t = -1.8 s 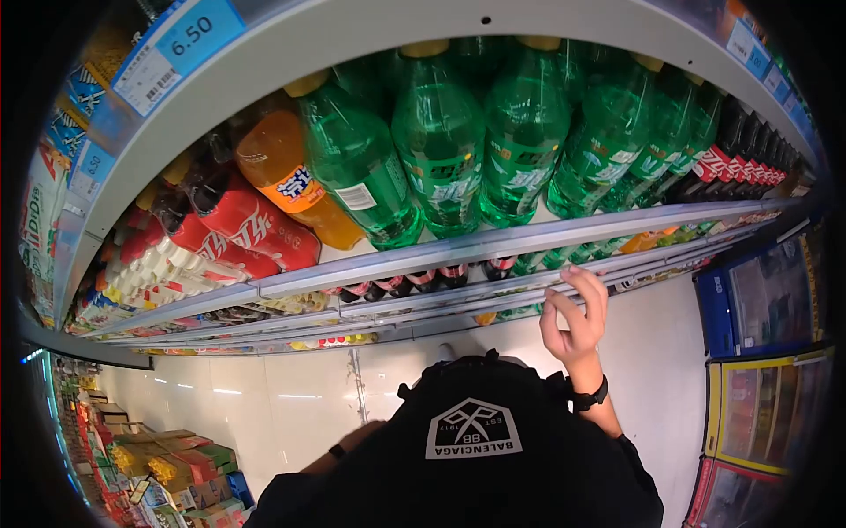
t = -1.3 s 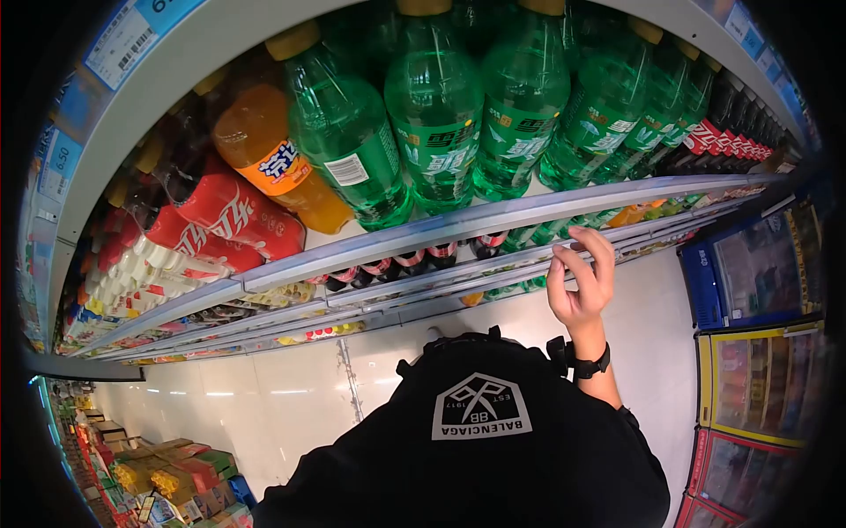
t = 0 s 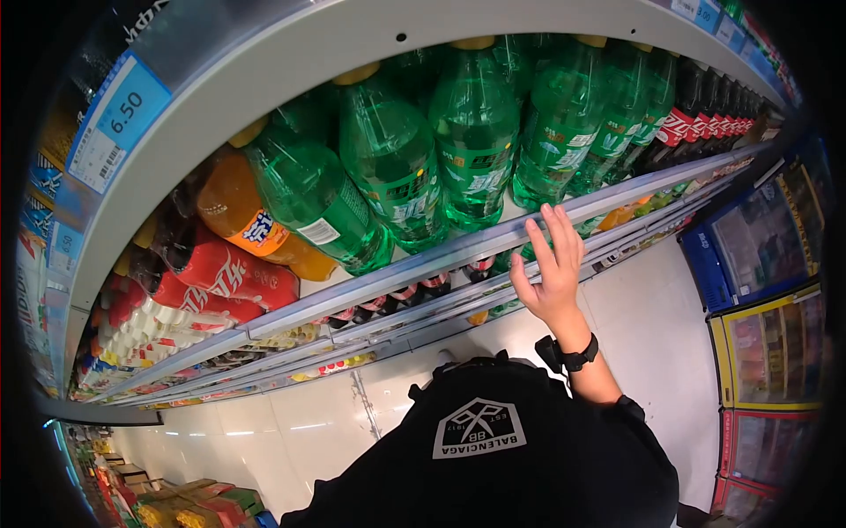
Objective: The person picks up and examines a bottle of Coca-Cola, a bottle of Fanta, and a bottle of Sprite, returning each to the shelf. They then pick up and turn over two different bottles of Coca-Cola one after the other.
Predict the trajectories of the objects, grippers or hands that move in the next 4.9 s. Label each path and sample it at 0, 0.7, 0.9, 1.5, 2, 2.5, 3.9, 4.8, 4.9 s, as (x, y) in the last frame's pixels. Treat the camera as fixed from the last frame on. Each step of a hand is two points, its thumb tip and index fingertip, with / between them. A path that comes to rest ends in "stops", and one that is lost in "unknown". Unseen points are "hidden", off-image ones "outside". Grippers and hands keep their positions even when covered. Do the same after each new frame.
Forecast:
green Sprite bottle with yellow cap: (394, 165) (394, 165) (394, 165) (394, 165) (396, 157) (438, 248) (378, 443) (404, 429) (390, 430)
left hand: (409, 479)/(415, 475) (400, 441)/(407, 438) (419, 353)/(417, 339) (449, 235)/(409, 199) (433, 119)/(324, 94) (465, 236)/(452, 247) outside/(282, 468) (339, 496)/(360, 414) (337, 493)/(355, 425)
right hand: (523, 257)/(527, 222) (514, 255)/(526, 216) (515, 253)/(527, 216) (526, 260)/(530, 218) (525, 260)/(533, 220) (525, 258)/(525, 216) (492, 487)/(459, 409) (464, 464)/(488, 500) (458, 465)/(481, 495)

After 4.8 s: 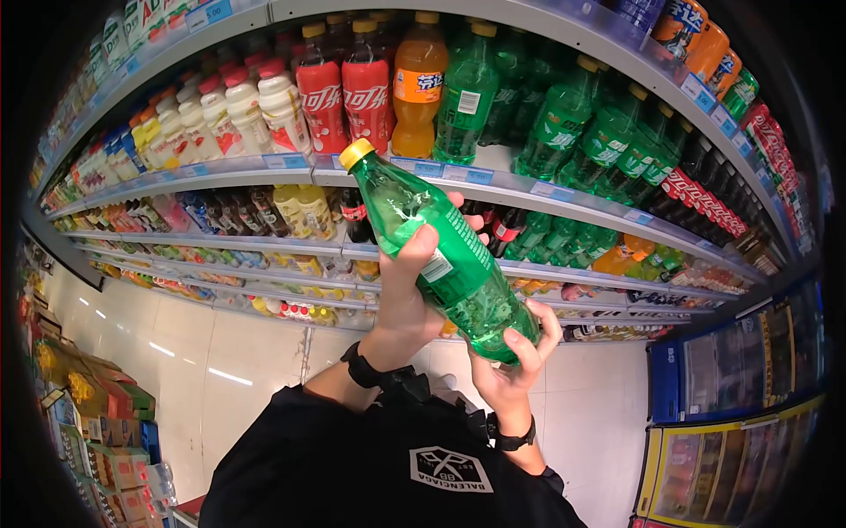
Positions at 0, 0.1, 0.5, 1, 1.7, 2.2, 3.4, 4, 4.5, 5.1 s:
green Sprite bottle with yellow cap: (447, 257) (433, 255) (432, 255) (438, 259) (453, 272) (483, 261) (527, 265) (533, 149) (508, 136) (517, 114)
left hand: (414, 225)/(451, 194) (410, 226)/(444, 198) (405, 244)/(419, 178) (423, 285)/(437, 187) (393, 190)/(450, 194) (528, 268)/(488, 198) (517, 281)/(523, 215) (439, 176)/(433, 164) stops
right hand: (467, 336)/(512, 329) (459, 338)/(505, 324) (458, 329)/(511, 315) (479, 359)/(511, 289) (459, 394)/(534, 364) (463, 322)/(517, 271) (489, 260)/(530, 218) (491, 153)/(546, 133) (485, 143)/(549, 109) (497, 115)/(549, 80)

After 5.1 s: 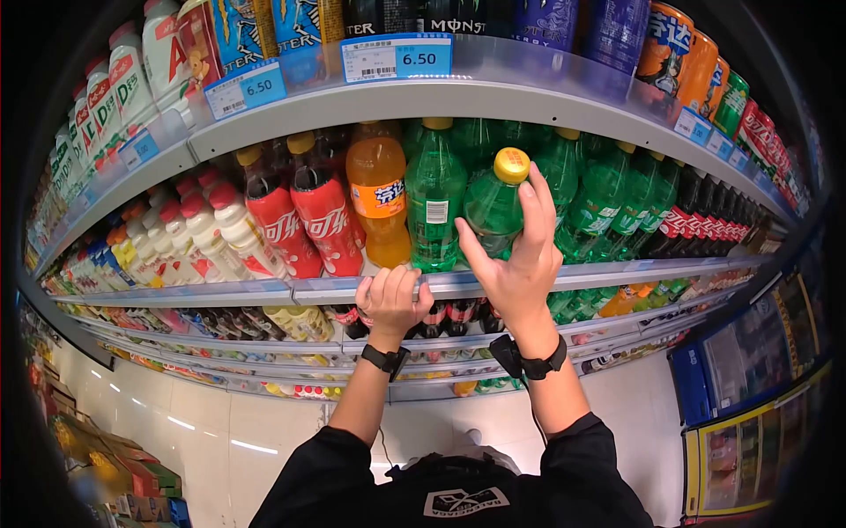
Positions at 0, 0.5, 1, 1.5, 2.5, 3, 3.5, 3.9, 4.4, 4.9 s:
green Sprite bottle with yellow cap: (493, 211) (494, 189) stops
green Sprite bottle with yellow cap: (553, 185) (553, 185) (542, 197) (615, 308) (559, 396) (563, 385) (564, 378) (569, 365) (580, 375) (572, 400)
left hand: (422, 282)/(415, 270) (420, 283)/(413, 270) (420, 281)/(413, 269) (424, 293)/(415, 275) (501, 442)/(505, 427) (477, 405)/(550, 428) (479, 420)/(547, 432) (534, 444)/(531, 392) (539, 444)/(538, 397) (530, 458)/(549, 428)
right hand: (469, 223)/(524, 182) (484, 205)/(491, 162) (532, 178)/(579, 145) (622, 316)/(681, 307) (659, 371)/(646, 352) (608, 437)/(609, 320) (651, 387)/(612, 319) (631, 388)/(606, 333) (648, 375)/(633, 338) (654, 383)/(627, 333)

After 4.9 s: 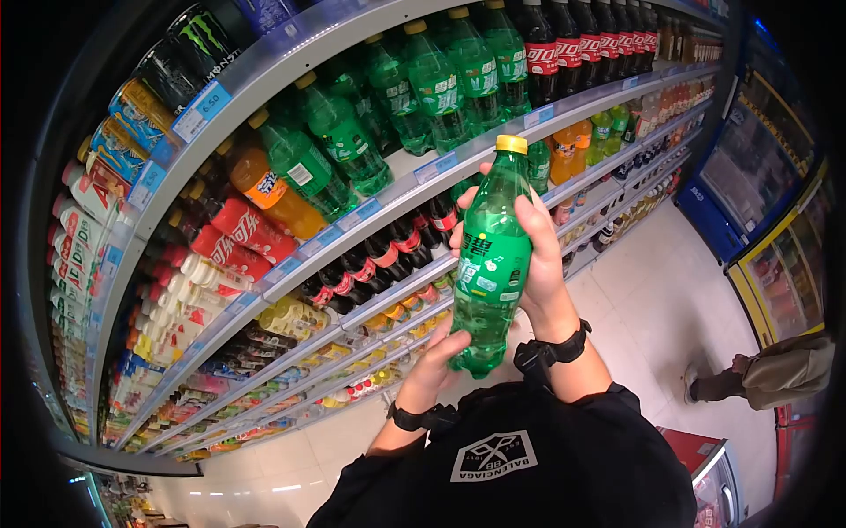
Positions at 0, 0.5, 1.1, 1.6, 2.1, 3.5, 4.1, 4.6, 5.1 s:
green Sprite bottle with yellow cap: (492, 260) (475, 285) (490, 243) (481, 183) (401, 108) (382, 113) stops
green Sprite bottle with yellow cap: (435, 88) (435, 88) (435, 88) (435, 88) (435, 88) (433, 78) (443, 96) (526, 160) (472, 226)
left hand: (462, 331)/(492, 299) (406, 302)/(496, 301) (467, 308)/(452, 263) (419, 234)/(407, 207) (399, 202)/(382, 188) (390, 197)/(382, 188) (391, 198)/(385, 191) (413, 222)/(403, 202) (436, 281)/(377, 270)
right hand: (526, 194)/(481, 167) (495, 191)/(468, 192) (511, 167)/(503, 158) (497, 154)/(504, 114) (368, 80)/(378, 55) (404, 60)/(406, 24) (420, 89)/(406, 66) (583, 117)/(592, 74) (481, 189)/(482, 140)

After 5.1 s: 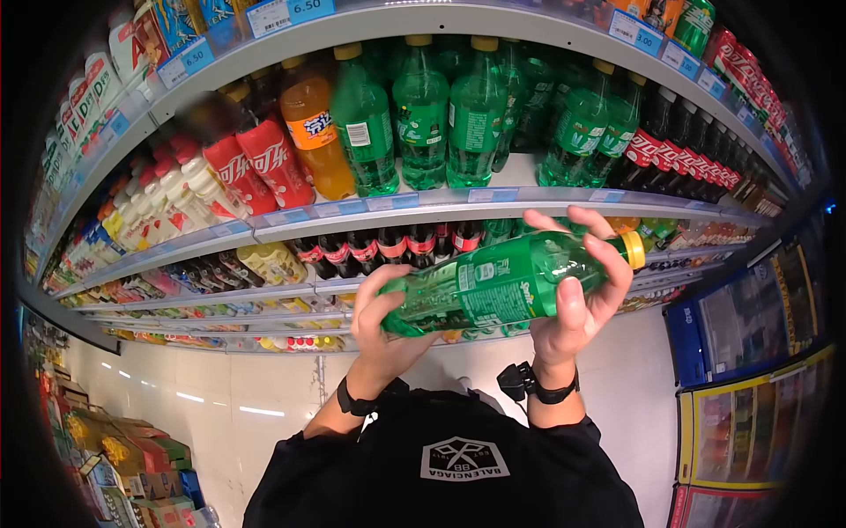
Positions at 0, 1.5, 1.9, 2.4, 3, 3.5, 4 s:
green Sprite bottle with yellow cap: (509, 282) (423, 337) (421, 337) (438, 341) (472, 314) (536, 267) (594, 199)
left hand: (446, 317)/(403, 292) (386, 413)/(404, 385) (349, 388)/(412, 387) (356, 381)/(434, 407) (391, 344)/(468, 387) (475, 287)/(479, 236) (456, 195)/(453, 184)
right hand: (562, 282)/(591, 234) (429, 381)/(424, 304) (425, 399)/(428, 290) (448, 372)/(449, 281) (504, 346)/(492, 262) (508, 270)/(551, 229) (572, 189)/(641, 176)

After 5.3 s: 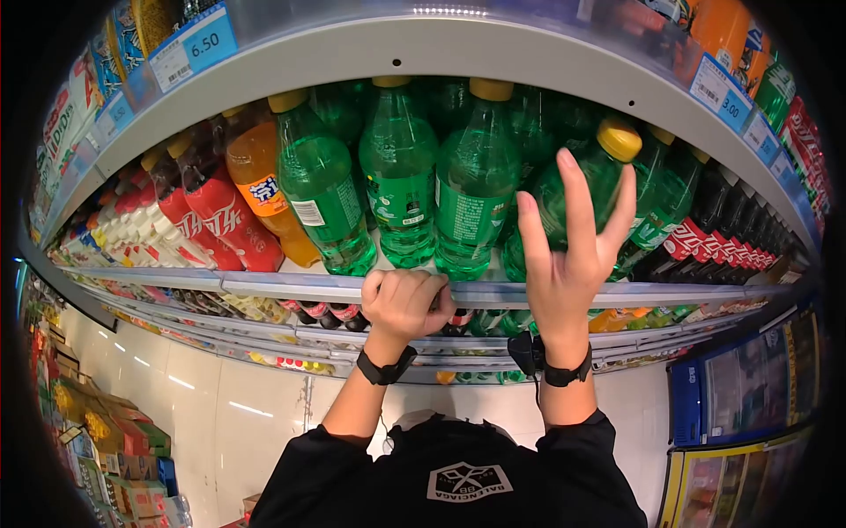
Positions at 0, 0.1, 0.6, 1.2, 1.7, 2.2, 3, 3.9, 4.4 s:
green Sprite bottle with yellow cap: (634, 201) (634, 201) (634, 201) (634, 201) (634, 201) (634, 201) (634, 201) (623, 241) (639, 346)
left hand: (438, 284)/(439, 280) (438, 284)/(440, 279) (437, 286)/(440, 280) (440, 286)/(439, 281) (440, 287)/(441, 280) (440, 288)/(442, 280) (442, 289)/(441, 282) (442, 292)/(442, 283) (454, 335)/(444, 303)
right hand: (529, 201)/(561, 158) (527, 191)/(552, 144) (535, 207)/(550, 143) (540, 218)/(556, 156) (539, 222)/(560, 160) (521, 227)/(531, 161) (537, 219)/(562, 155) (653, 225)/(667, 206) (744, 391)/(771, 355)

